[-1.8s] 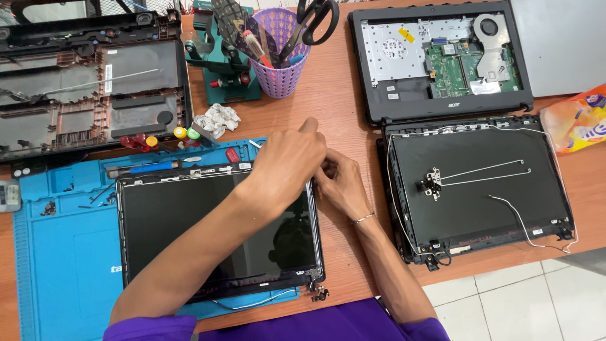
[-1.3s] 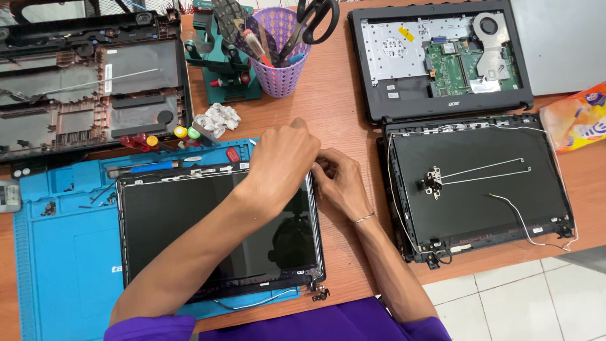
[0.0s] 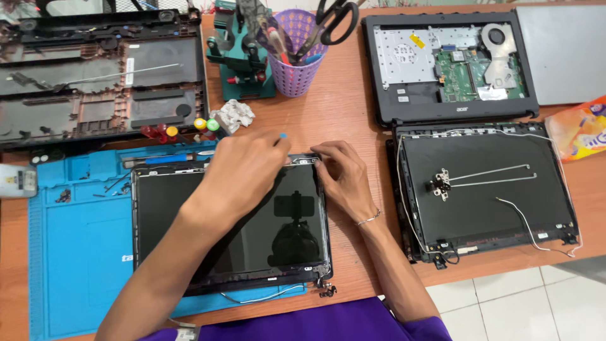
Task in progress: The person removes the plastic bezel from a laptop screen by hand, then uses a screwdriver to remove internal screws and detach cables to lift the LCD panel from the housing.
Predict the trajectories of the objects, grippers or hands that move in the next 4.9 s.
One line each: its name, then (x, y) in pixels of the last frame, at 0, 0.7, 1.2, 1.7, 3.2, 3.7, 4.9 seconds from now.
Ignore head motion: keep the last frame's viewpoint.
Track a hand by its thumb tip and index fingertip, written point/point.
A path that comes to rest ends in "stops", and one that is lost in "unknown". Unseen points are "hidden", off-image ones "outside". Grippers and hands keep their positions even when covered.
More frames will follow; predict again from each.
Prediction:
green-handled screwdriver: hidden (110, 221) (50, 232) (45, 230) (50, 225) (64, 225) (141, 228)
left hand: (282, 160)/(275, 155) (104, 226)/(98, 222) (42, 238)/(40, 237) (40, 235)/(40, 236) (48, 230)/(47, 231) (58, 231)/(55, 231) (128, 234)/(137, 238)
right hand: (317, 162)/(312, 148) (206, 205)/(195, 189) (126, 206)/(106, 194) (116, 205)/(98, 186) (116, 201)/(104, 188) (149, 207)/(135, 195) (328, 204)/(333, 172)

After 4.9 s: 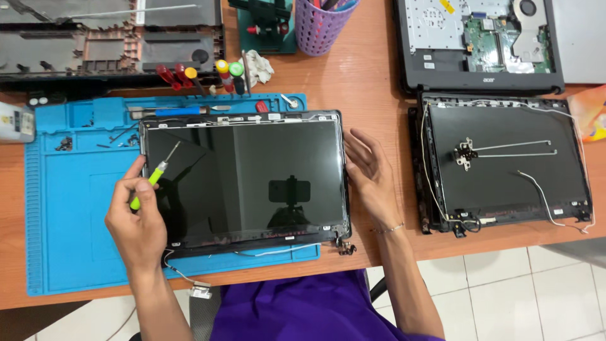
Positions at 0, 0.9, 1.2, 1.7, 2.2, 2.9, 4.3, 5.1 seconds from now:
green-handled screwdriver: (156, 174) (117, 192) (116, 193) (242, 127) (275, 74) hidden (290, 76) (290, 76)
left hand: (144, 178)/(152, 186) (119, 202)/(112, 204) (118, 200)/(109, 199) (245, 127)/(239, 121) (285, 79)/(272, 78) (293, 67)/(283, 68) (351, 252)/(349, 244) (339, 256)/(352, 250)
right hand: (347, 164)/(354, 133) (347, 192)/(351, 165) (347, 191)/(351, 165) (345, 182)/(346, 159) (346, 181)/(347, 159) (348, 180)/(349, 159) (363, 188)/(359, 169) (352, 183)/(344, 177)

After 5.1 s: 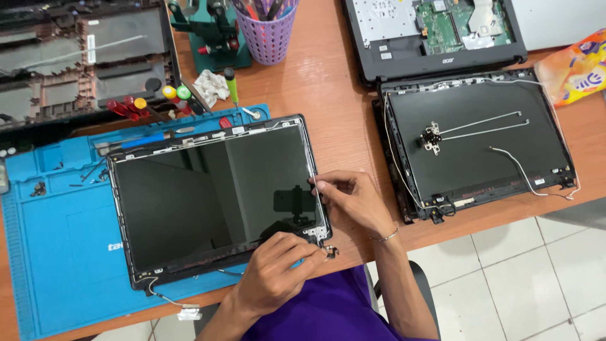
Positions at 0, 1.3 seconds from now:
metal hinge with long bracket: (319, 208) (261, 200)
left hand: (310, 260)/(320, 252) (229, 253)/(222, 247)
right hand: (319, 185)/(313, 180) (281, 168)/(281, 166)

